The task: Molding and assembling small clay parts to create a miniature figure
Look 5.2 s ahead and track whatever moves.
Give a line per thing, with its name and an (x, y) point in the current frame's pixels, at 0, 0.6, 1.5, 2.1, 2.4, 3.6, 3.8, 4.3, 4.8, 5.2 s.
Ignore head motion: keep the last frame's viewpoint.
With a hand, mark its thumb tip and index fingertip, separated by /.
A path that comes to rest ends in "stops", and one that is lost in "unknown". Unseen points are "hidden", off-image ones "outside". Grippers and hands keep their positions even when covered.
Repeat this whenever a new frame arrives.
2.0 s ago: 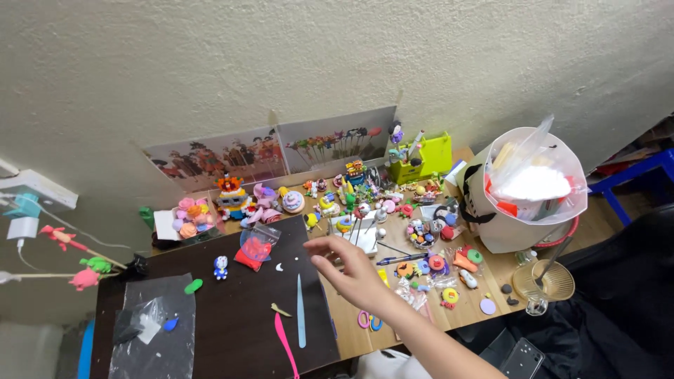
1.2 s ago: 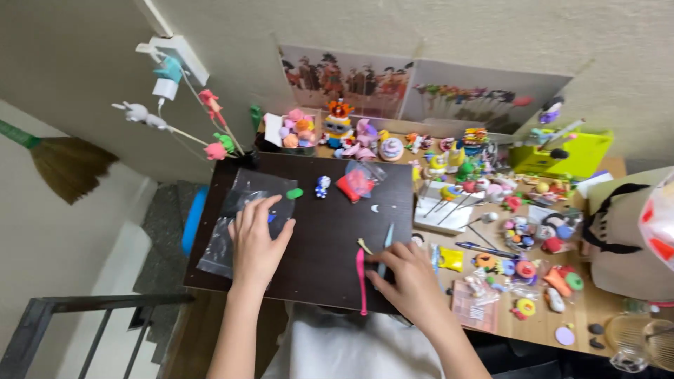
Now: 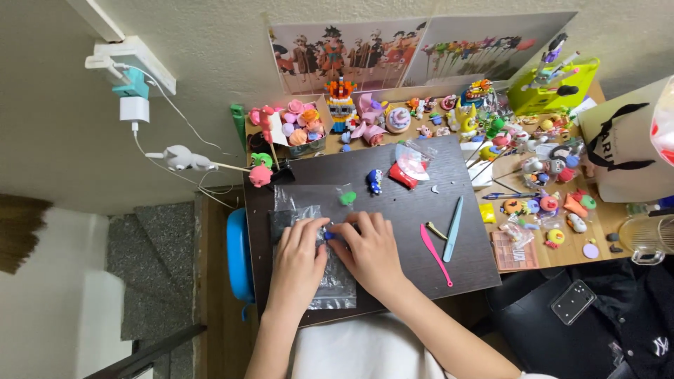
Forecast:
small blue clay lump: (329, 235) (388, 247) (380, 245) stops
left hand: (321, 249)/(329, 221) (310, 246)/(309, 221) (331, 229)/(330, 227) (378, 221)/(364, 225) (451, 182)/(443, 181) (389, 201)/(396, 190) (412, 204)/(416, 194) (426, 191)/(423, 191) (440, 196)/(433, 180) (559, 189)/(556, 172)
right hand: (335, 243)/(336, 231) (385, 251)/(396, 251) (383, 252)/(378, 229) (436, 225)/(435, 213) (477, 230)/(478, 219) (448, 192)/(446, 183) (452, 190)/(452, 182) (448, 179)/(451, 178) (449, 186)/(448, 181) (586, 204)/(595, 185)

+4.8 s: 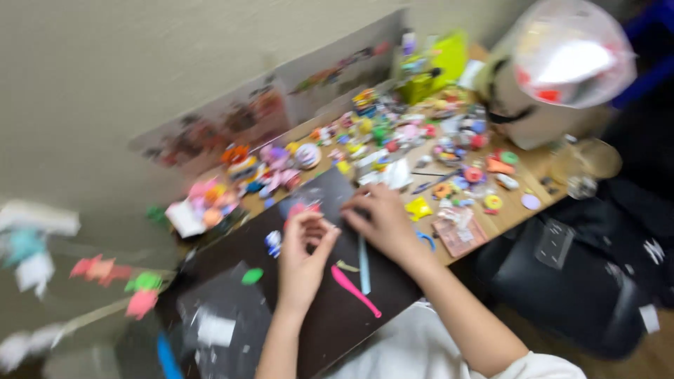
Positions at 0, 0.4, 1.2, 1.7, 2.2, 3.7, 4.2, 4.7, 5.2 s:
zip bag of white clay: (574, 53) (574, 53) (597, 32) (634, 6) (673, 6) outside outside outside outside
left hand: (333, 230)/(322, 216) (431, 181)/(424, 165) (535, 44)/(535, 41) (576, 5)/(580, 3) (587, 76)/(580, 9) outside outside outside outside
right hand: (346, 212)/(345, 207) (453, 189)/(451, 169) (660, 46)/(671, 48) outside outside (537, 276)/(537, 288) (508, 363)/(509, 363) outside outside

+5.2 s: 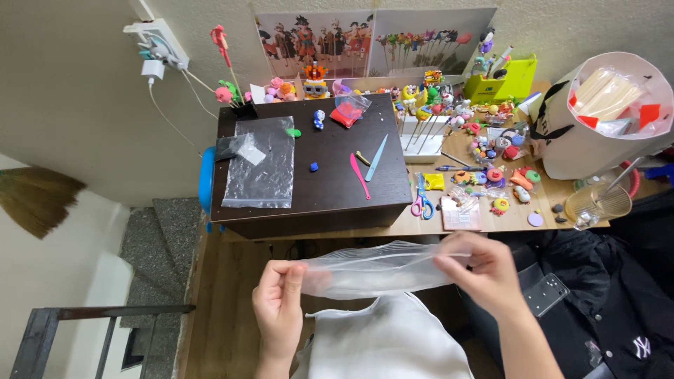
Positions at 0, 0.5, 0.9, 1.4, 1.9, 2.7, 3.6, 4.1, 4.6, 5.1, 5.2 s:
zip bag of white clay: (374, 272) (425, 284) (442, 288) (438, 294) (447, 290) (516, 299) outside outside outside outside (668, 89)
left hand: (295, 269)/(305, 275) (352, 291)/(350, 297) (356, 297)/(357, 302) (363, 305)/(359, 306) (370, 288)/(365, 291) (397, 288)/(389, 293) (577, 152)/(555, 145) (601, 51)/(585, 51) (615, 122)/(621, 69) (621, 140)/(630, 124) (611, 141)/(617, 123)
right hand: (439, 256)/(438, 260) (445, 283)/(452, 289) (449, 290)/(445, 290) (416, 292)/(416, 289) (390, 281)/(396, 280) (417, 291)/(427, 288) outside/(634, 201) (561, 185)/(560, 177) (615, 164)/(597, 152) (665, 156)/(630, 135) (641, 162)/(619, 142)

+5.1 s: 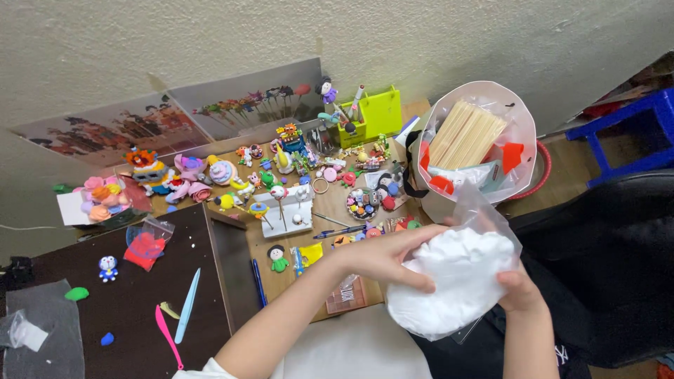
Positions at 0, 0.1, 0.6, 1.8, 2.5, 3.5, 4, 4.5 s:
zip bag of white clay: (455, 272) (441, 271) (493, 150) (308, 223) stops
left hand: (431, 287)/(458, 234) (425, 282)/(446, 230) (363, 283)/(361, 237) (61, 363)/(60, 338) (79, 360)/(72, 336) (102, 332)/(110, 313) (101, 335)/(102, 311) (118, 341)/(107, 322)
right hand: (497, 274)/(478, 216) (484, 263)/(473, 218) (536, 147)/(562, 134) (204, 310)/(188, 310) (140, 347)/(124, 349) (162, 349)/(144, 351) (247, 290)/(240, 284) (242, 286)/(235, 282)

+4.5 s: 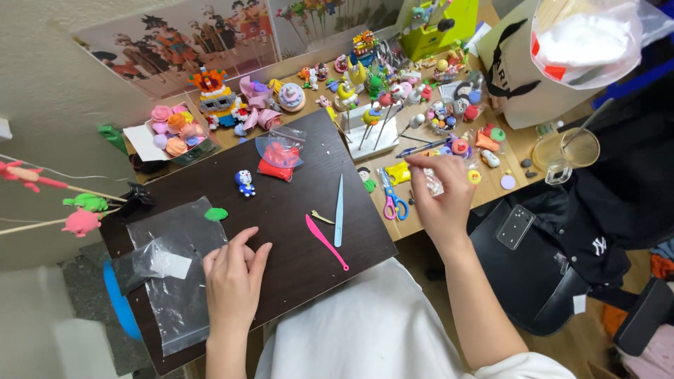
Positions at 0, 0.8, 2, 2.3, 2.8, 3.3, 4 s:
green clay lump: (216, 214) (216, 214) (207, 217) (233, 231) (275, 239) (280, 236) (278, 245)
left hand: (269, 248)/(256, 231) (277, 253)/(265, 231) (203, 215)/(209, 207) (234, 225)/(242, 230) (259, 225)/(274, 244) (264, 225)/(276, 247) (267, 228)/(277, 250)
right hand: (417, 165)/(408, 162) (393, 179)/(383, 174) (366, 193)/(355, 189) (311, 223)/(299, 211) (286, 244)/(277, 228) (291, 231)/(287, 231) (286, 243)/(287, 242)

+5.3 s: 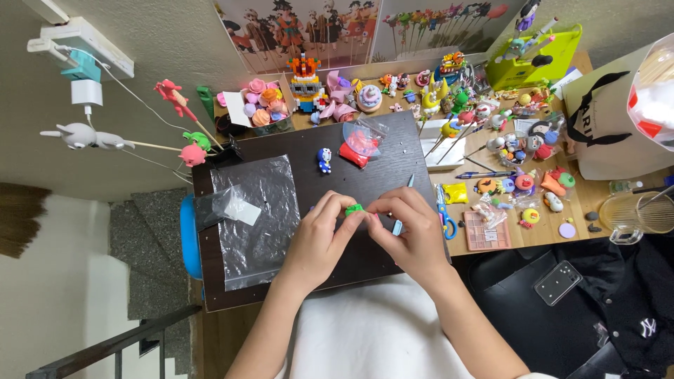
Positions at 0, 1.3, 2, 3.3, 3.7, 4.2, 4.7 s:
green clay lump: (354, 210) (280, 149) (278, 152) stops
translucent blue protractor: (360, 140) (360, 140) (360, 140) (360, 140) (358, 141) (383, 177) (384, 169)
left hand: (361, 213)/(356, 211) (284, 158)/(279, 143) (289, 160)/(279, 142) (343, 209)/(337, 209) (331, 188)/(325, 198) (333, 169)/(333, 164) (362, 184)/(356, 183)
right hand: (366, 211)/(367, 211) (419, 199)/(407, 219) (411, 195)/(402, 211) (368, 186)/(365, 170) (360, 159)/(358, 149) (406, 180)/(397, 174) (410, 174)/(402, 168)

